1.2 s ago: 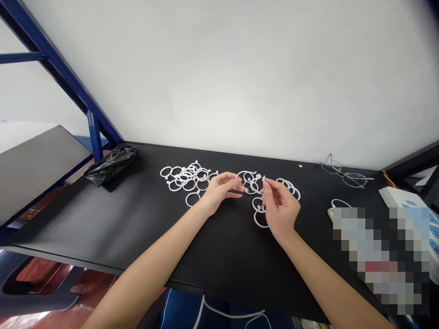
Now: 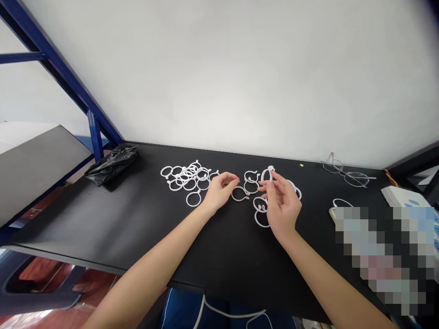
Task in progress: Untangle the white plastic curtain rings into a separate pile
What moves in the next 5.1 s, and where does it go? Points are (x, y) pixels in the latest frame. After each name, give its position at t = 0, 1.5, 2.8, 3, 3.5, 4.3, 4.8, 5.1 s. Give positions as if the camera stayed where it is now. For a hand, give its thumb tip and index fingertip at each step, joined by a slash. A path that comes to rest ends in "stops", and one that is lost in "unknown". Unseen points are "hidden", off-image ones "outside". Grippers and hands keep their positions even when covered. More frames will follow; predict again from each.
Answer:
white plastic curtain ring: (267, 176) (248, 191) (254, 195) (255, 195) (255, 191) (228, 177) (223, 177) (218, 173)
white plastic curtain ring: (239, 194) (239, 194) (239, 194) (239, 194) (239, 194) (239, 194) (248, 203) (248, 203)
left hand: (240, 180)/(239, 181) (253, 198)/(254, 187) (258, 205)/(261, 195) (259, 204)/(261, 194) (256, 192)/(258, 192) (232, 176)/(232, 174) (226, 176)/(228, 173) (221, 170)/(229, 170)
right hand: (269, 184)/(269, 172) (250, 195)/(246, 189) (261, 189)/(259, 196) (261, 189)/(259, 196) (264, 188)/(257, 188) (235, 207)/(240, 205) (244, 202)/(239, 205) (244, 202)/(240, 205)

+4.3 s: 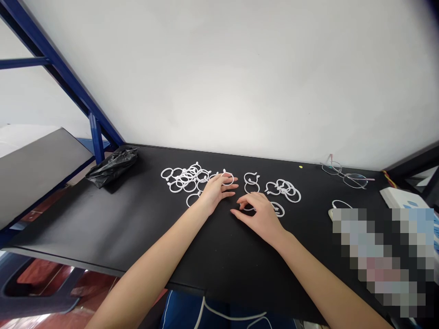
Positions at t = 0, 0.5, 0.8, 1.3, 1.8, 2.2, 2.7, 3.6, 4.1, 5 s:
white plastic curtain ring: (227, 178) (222, 179) (217, 175) (214, 175) (216, 177) (218, 180) (218, 180) (218, 180) (218, 180) hidden
white plastic curtain ring: (246, 206) (247, 205) (247, 205) (254, 204) (247, 195) (245, 191) (248, 187) (250, 182) stops
left hand: (231, 178)/(232, 176) (226, 178)/(227, 175) (220, 172)/(228, 172) (213, 171)/(227, 170) (225, 171)/(235, 173) (247, 186)/(251, 183) (249, 185)/(252, 183) (250, 191)/(252, 192) (249, 192)/(248, 190) (250, 192)/(244, 188)
right hand: (234, 209)/(239, 206) (243, 204)/(238, 206) (244, 203)/(239, 207) (250, 198)/(243, 202) (248, 198)/(245, 200) (247, 197)/(245, 197) (250, 195)/(249, 194) (253, 194)/(251, 189) (252, 193)/(248, 196) (255, 190)/(249, 196)

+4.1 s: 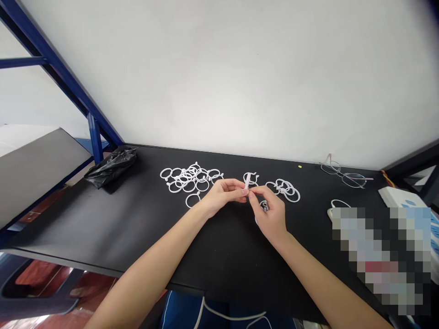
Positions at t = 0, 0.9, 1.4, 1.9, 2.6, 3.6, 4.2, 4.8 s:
white plastic curtain ring: (247, 182) (249, 180) (252, 179) (242, 179) (229, 172) (214, 171) (211, 169) (208, 171)
white plastic curtain ring: hidden hidden hidden hidden (245, 193) (248, 194) (251, 188) (254, 185)
left hand: (248, 192)/(247, 190) (249, 192)/(244, 188) (247, 187)/(247, 185) (247, 190)/(244, 186) (238, 179)/(232, 179) (216, 166)/(216, 168) (217, 168)/(216, 166) (217, 168)/(220, 166)
right hand: (251, 192)/(248, 195) (255, 190)/(248, 196) (254, 189)/(251, 189) (245, 196)/(243, 192) (245, 198)/(245, 199) (244, 194)/(250, 203) (249, 190)/(256, 203) (253, 189)/(255, 202)

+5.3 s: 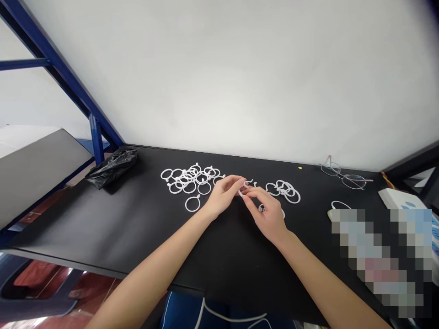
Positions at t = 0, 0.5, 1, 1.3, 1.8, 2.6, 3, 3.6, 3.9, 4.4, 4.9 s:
white plastic curtain ring: (243, 191) (242, 193) (243, 197) (244, 197) (248, 193) (252, 196) (252, 197) (236, 179) (222, 180) (216, 176) (219, 180)
left hand: (245, 180)/(248, 182) (246, 184)/(245, 181) (251, 194)/(239, 189) (252, 196)/(241, 189) (243, 186)/(246, 185) (256, 208)/(257, 194) (256, 208)/(256, 196) (236, 173)/(237, 174) (229, 175)/(224, 172) (212, 170)/(228, 170) (220, 174)/(229, 170)
right hand: (246, 197)/(243, 200) (245, 198)/(243, 198) (240, 203)/(249, 204) (242, 204)/(253, 209) (248, 195)/(252, 192) (257, 192)/(253, 195) (257, 192)/(253, 198) (253, 190)/(252, 186) (247, 198)/(246, 189) (246, 201)/(245, 198) (251, 195)/(248, 200)

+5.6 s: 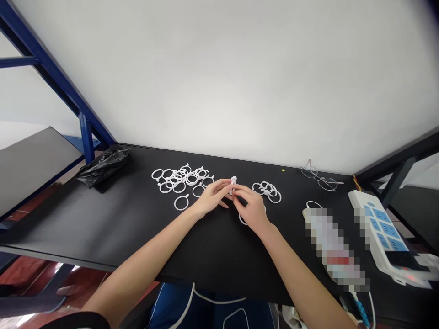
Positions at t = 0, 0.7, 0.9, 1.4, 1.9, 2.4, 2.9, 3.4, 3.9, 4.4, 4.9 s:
white plastic curtain ring: (233, 185) (235, 189) (236, 188) (237, 188) (236, 190) (236, 189) (205, 177) (198, 177) (193, 181) hidden hidden
white plastic curtain ring: hidden hidden hidden hidden hidden hidden hidden (263, 188) (258, 186) (237, 185) (238, 195)
tangled white curtain rings: (268, 191) (268, 191) (268, 191) (268, 191) (268, 191) (268, 191) (268, 191) (256, 191) (245, 192) (237, 192) (238, 197)
left hand: (233, 186)/(235, 183) (235, 192)/(237, 186) (236, 194)/(238, 185) (236, 195)/(239, 186) (237, 195)/(239, 191) (237, 192)/(240, 187) (202, 174)/(208, 169) (202, 177)/(205, 169) (199, 176)/(205, 175) (226, 191)/(230, 181) (238, 203)/(240, 189)
right hand: (235, 194)/(228, 195) (237, 188)/(235, 183) (237, 188)/(236, 187) (240, 187)/(235, 186) (240, 187)/(235, 190) (241, 186)/(236, 187) (261, 180)/(260, 178) (256, 186)/(254, 183) (256, 186)/(253, 179) (239, 194)/(240, 183) (236, 201)/(238, 186)

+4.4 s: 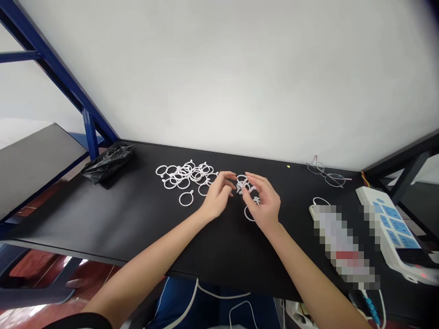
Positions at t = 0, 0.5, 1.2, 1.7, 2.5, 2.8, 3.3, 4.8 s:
white plastic curtain ring: (243, 181) (245, 190) (248, 181) (258, 180) (237, 189) (238, 192) (236, 195) (217, 176)
left hand: (232, 187)/(235, 177) (244, 199)/(246, 185) (237, 179)/(235, 195) (244, 196)/(241, 195) (242, 197)/(243, 179) (243, 199)/(240, 186) (242, 204)/(234, 195) (221, 174)/(222, 173)
right hand: (245, 190)/(246, 179) (243, 196)/(245, 182) (245, 188)/(245, 179) (255, 185)/(262, 171) (239, 194)/(238, 176) (238, 194)/(239, 176) (240, 194)/(233, 191) (232, 196)/(232, 188)

